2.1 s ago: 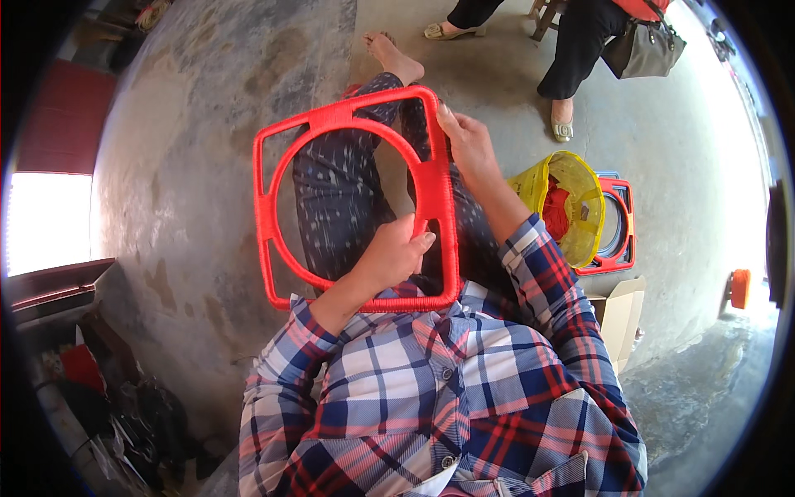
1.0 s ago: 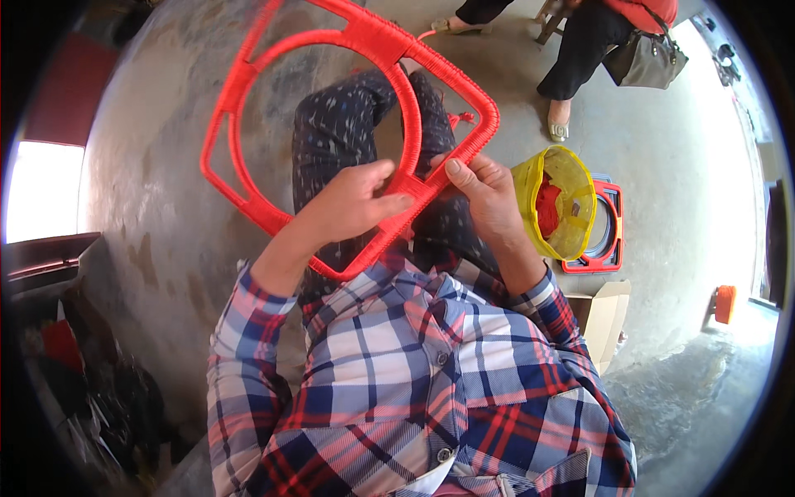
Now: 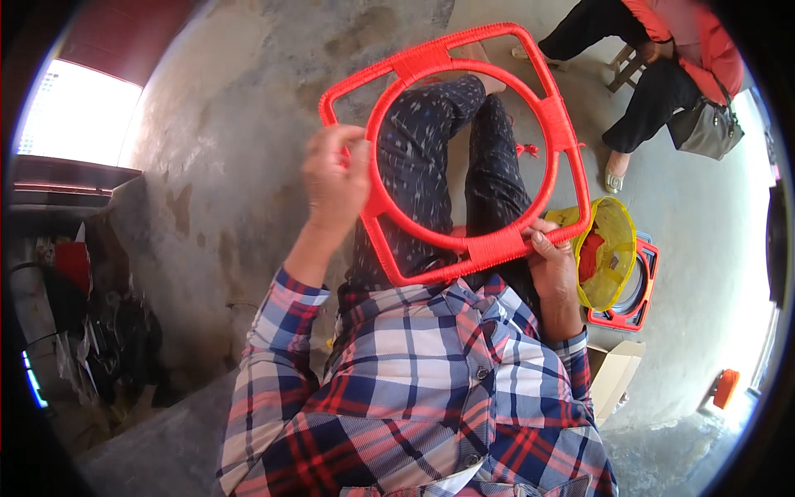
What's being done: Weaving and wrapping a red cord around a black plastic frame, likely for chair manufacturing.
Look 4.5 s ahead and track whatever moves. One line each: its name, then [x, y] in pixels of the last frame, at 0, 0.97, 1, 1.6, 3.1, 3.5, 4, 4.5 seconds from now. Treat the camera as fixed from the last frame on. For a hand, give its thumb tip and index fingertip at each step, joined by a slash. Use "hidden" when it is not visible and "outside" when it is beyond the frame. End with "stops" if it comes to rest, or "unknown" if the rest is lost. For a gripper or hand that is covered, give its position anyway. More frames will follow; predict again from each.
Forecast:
red cord-wrapped frame: [457, 155] [445, 144] [445, 146] [448, 146] [462, 161] [461, 162] [472, 165] [479, 156]
left hand: [360, 142]/[356, 132] [431, 35]/[424, 41] [432, 37]/[424, 42] [389, 5]/[413, 26] [369, 163]/[379, 146] [350, 149]/[387, 140] [386, 195]/[402, 190] [392, 200]/[399, 196]
right hand: [535, 234]/[530, 222] [538, 244]/[539, 232] [538, 244]/[539, 232] [563, 225]/[542, 210] [561, 228]/[544, 213] [559, 225]/[548, 210] [558, 225]/[545, 210] [554, 239]/[549, 219]

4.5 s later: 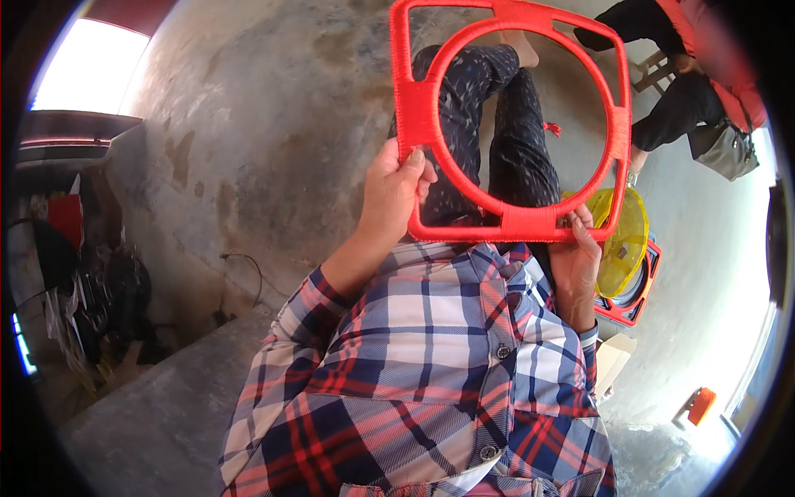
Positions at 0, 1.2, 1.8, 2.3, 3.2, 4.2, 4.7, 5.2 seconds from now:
red cord-wrapped frame: [517, 119] [612, 120] [588, 127] [570, 124] [359, 140] [284, 368] [292, 351] hidden
left hand: [419, 151]/[426, 147] [450, 9]/[449, 41] [470, 11]/[468, 41] [440, 26]/[439, 48] [356, 128]/[376, 109] [260, 359]/[272, 362] [512, 59]/[485, 33] [281, 187]/[284, 186]
right hand: [580, 219]/[575, 197] [540, 12]/[512, 3] [533, 27]/[520, 23] [464, 66]/[461, 63] [451, 148]/[442, 146] [509, 158]/[504, 159] [483, 164]/[477, 162] [566, 215]/[555, 213]

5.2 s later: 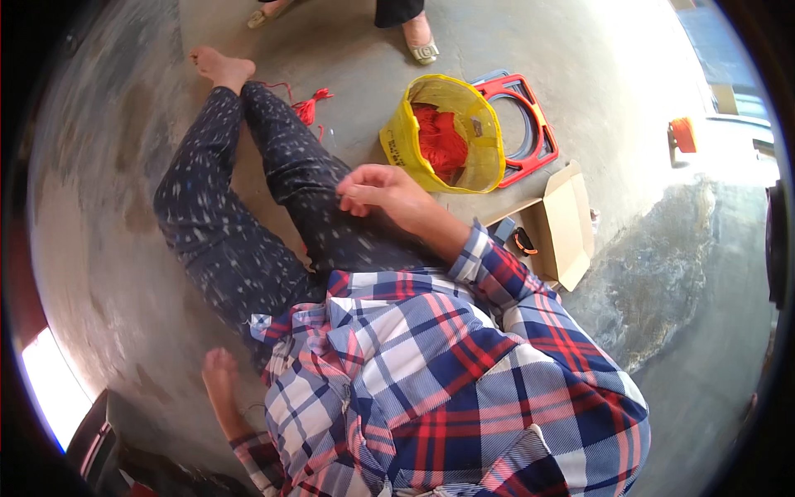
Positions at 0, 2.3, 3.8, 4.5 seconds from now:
red cord-wrapped frame: [513, 130] [512, 116] [256, 389] hidden
left hand: [215, 374]/[216, 368] [200, 332]/[199, 330] [220, 45]/[223, 45] [224, 36]/[204, 47]
right hand: [348, 189]/[342, 195] [486, 131]/[497, 124] [442, 153]/[446, 149] [415, 145]/[422, 142]

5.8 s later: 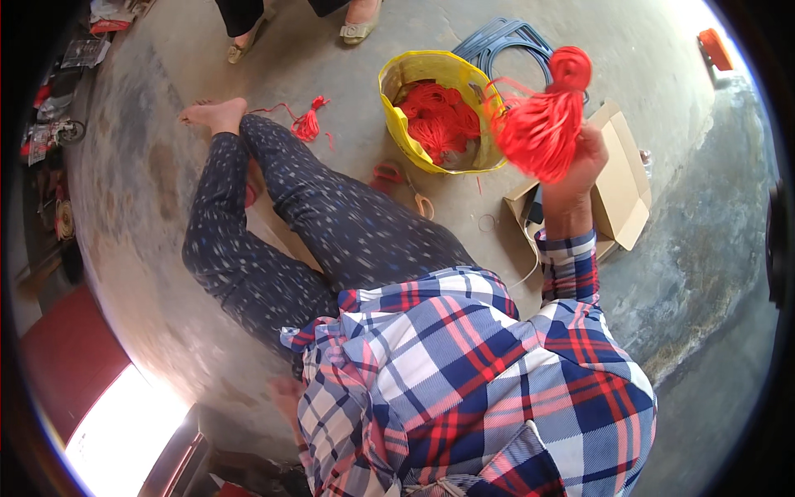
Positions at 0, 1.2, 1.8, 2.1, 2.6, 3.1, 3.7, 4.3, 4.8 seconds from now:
large red cord bundle: [549, 118] [243, 372] [243, 364] [259, 324] [228, 334] [225, 355] [257, 367] [206, 394] [207, 393]
left hand: [233, 319]/[225, 314] [207, 371]/[209, 351] [207, 366]/[207, 346] [266, 315]/[239, 288] [216, 321]/[188, 296] [213, 355]/[179, 320] [252, 392]/[243, 358] [186, 394]/[184, 387] [190, 386]/[188, 381]
right hand: [577, 123]/[553, 87] [406, 153]/[407, 146] [407, 126]/[410, 111] [331, 328]/[280, 298] unknown

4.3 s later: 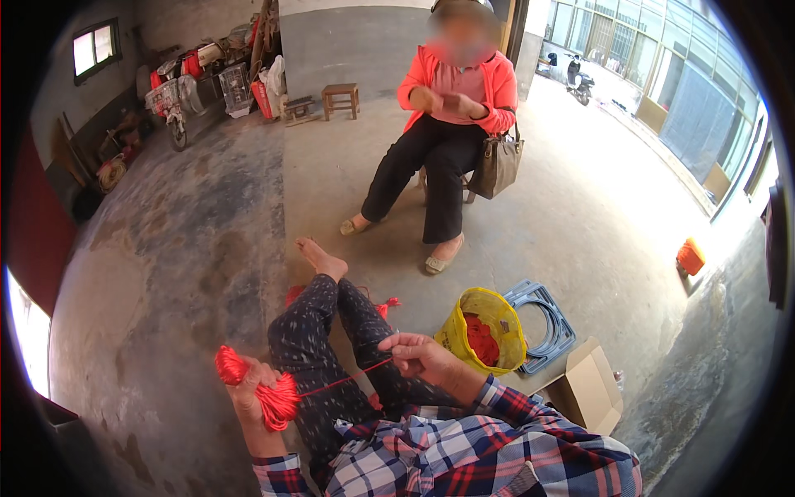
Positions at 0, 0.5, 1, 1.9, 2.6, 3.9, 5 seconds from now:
large red cord bundle: [257, 386] [258, 388] [279, 387] [268, 382] [264, 383] [380, 339] [384, 384]
small red cord bundle: [384, 308] [384, 308] [384, 308] [384, 308] [382, 310] [464, 386] [470, 401]
left hand: [253, 366]/[251, 363] [256, 368]/[252, 366] [283, 368]/[274, 362] [265, 361]/[265, 362] [262, 369]/[263, 371] [398, 326]/[392, 327] [400, 378]/[394, 378]
right hand: [394, 351]/[382, 348] [433, 323]/[430, 321] [418, 334]/[416, 332] [427, 341]/[424, 342] [376, 320]/[380, 315] [460, 403]/[465, 407] [473, 404]/[474, 404]

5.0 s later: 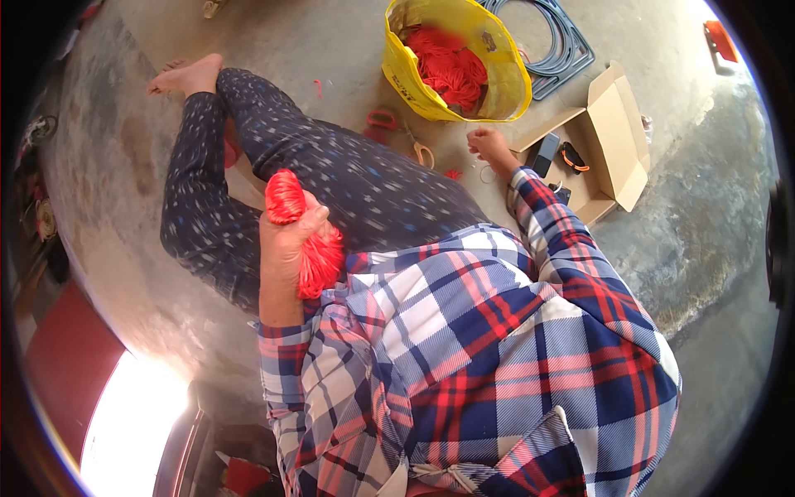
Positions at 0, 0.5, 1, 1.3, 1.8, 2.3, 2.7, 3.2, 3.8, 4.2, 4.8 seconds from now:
large red cord bundle: [304, 232] [310, 229] [306, 230] [303, 235] [297, 231] [302, 217] [301, 216] [298, 231] [299, 238] [297, 252] [289, 261]
thin rubber band: [488, 174] [455, 159] [387, 134] [312, 201] [312, 198] [321, 177] [317, 192] [294, 220] hidden hidden hidden
left hand: [323, 208]/[315, 211] [328, 203]/[321, 202] [327, 203]/[318, 192] [328, 212]/[313, 195] [317, 201]/[313, 200] [321, 188]/[316, 181] [314, 194]/[313, 196] [311, 208]/[306, 201] [312, 225]/[305, 217] [314, 233]/[307, 225] [298, 241]/[293, 231]
right hand: [466, 140]/[468, 140] [446, 121]/[449, 124] [387, 134]/[391, 140] [321, 205]/[327, 198] [329, 197]/[334, 195] [326, 177]/[336, 185] [329, 180]/[339, 185] [311, 204]/[323, 204] [305, 233]/[307, 237] [302, 223]/[310, 223] [314, 241]/[324, 238]

